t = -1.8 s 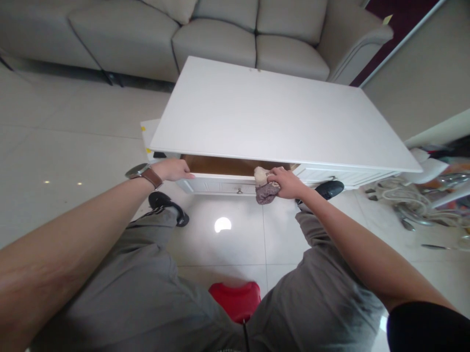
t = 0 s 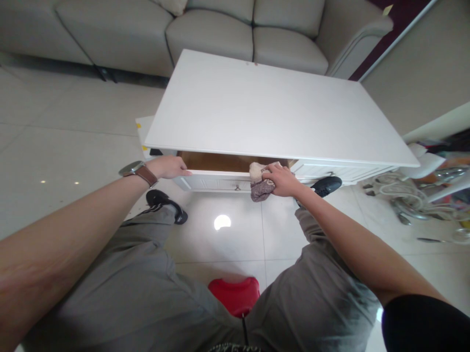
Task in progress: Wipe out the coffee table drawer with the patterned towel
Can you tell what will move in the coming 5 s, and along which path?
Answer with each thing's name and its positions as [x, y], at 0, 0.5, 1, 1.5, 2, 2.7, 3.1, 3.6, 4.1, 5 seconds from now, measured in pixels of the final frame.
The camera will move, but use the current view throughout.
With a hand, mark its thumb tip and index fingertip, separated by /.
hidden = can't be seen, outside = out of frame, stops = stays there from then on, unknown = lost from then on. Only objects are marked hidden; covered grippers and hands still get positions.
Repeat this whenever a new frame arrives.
patterned brown and cream towel: [260, 182] [260, 182] [260, 182] [260, 182] [275, 180] [265, 181] [265, 181] [264, 181] [276, 168] [264, 171]
right hand: [269, 188]/[262, 181] [270, 188]/[262, 181] [270, 188]/[261, 181] [270, 188]/[262, 181] [285, 185]/[275, 180] [276, 187]/[269, 181] [275, 187]/[269, 181] [274, 187]/[268, 181] [282, 173]/[276, 166] [269, 181]/[267, 170]

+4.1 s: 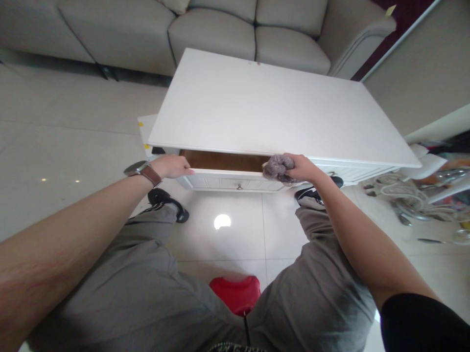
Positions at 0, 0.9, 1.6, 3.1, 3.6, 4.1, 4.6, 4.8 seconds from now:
patterned brown and cream towel: [278, 168] [266, 171] [266, 171] [265, 171] [242, 173] [239, 188] [239, 202] [240, 208]
white-fronted wooden drawer: [237, 168] [237, 168] [237, 168] [237, 168] [230, 169] [232, 177] [232, 184] [232, 186]
left hand: [196, 173]/[189, 175] [195, 172]/[188, 174] [195, 172]/[189, 174] [195, 172]/[189, 174] [199, 176]/[187, 179] [192, 193]/[179, 192] [189, 211]/[180, 204] [186, 218]/[183, 210]
right hand: [284, 173]/[278, 166] [270, 181]/[269, 170] [270, 181]/[268, 170] [270, 181]/[268, 169] [248, 182]/[246, 169] [244, 197]/[242, 184] [246, 212]/[242, 197] [247, 218]/[243, 203]

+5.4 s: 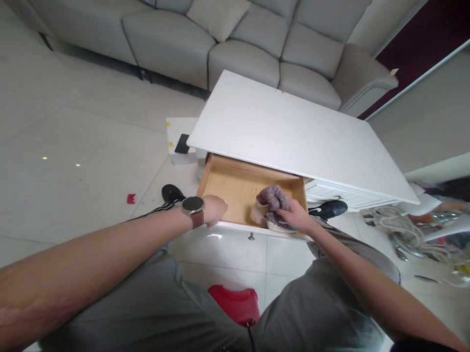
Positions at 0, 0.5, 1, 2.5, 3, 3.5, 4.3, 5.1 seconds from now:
patterned brown and cream towel: [272, 206] [247, 191] [235, 182] [235, 184] [277, 208] [270, 207] [285, 199] [274, 208]
white-fronted wooden drawer: [251, 198] [252, 199] [252, 197] [253, 198] [253, 198] [272, 184] stops
left hand: [206, 232]/[216, 221] [204, 234]/[218, 219] [205, 232]/[217, 219] [208, 236]/[216, 219] [214, 231]/[217, 220] [274, 195]/[266, 174] [262, 198]/[267, 178] [280, 198]/[273, 192]
right hand: [277, 211]/[270, 201] [245, 211]/[237, 195] [235, 198]/[227, 185] [229, 199]/[226, 185] [277, 208]/[272, 200] unknown

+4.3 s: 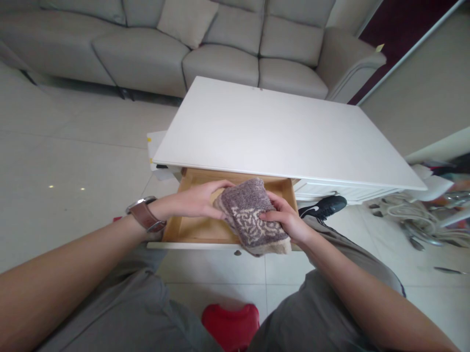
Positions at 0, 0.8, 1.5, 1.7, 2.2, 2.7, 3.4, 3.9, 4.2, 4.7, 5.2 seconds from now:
patterned brown and cream towel: [252, 216] [238, 230] [237, 227] [236, 228] [235, 227] [317, 136] [307, 155] stops
white-fronted wooden drawer: [213, 215] [213, 215] [213, 215] [213, 215] [213, 215] [213, 215] [236, 212] [240, 199] [241, 191] [241, 186] [240, 185]
left hand: [229, 217]/[239, 189] [248, 214]/[247, 204] [246, 213]/[246, 204] [246, 215]/[246, 205] [245, 213]/[246, 200] [211, 196]/[212, 195] [207, 254]/[223, 243] [212, 217]/[218, 220] [216, 194]/[223, 179] [216, 180]/[222, 157] [217, 172]/[224, 155]
right hand: [260, 218]/[253, 199] [254, 219]/[253, 205] [255, 220]/[252, 204] [250, 222]/[247, 209] [251, 229]/[244, 213] [324, 147]/[324, 147] [280, 177]/[286, 183] [267, 205]/[265, 197] [273, 203]/[262, 182] [264, 185]/[260, 167] [264, 176]/[260, 165]

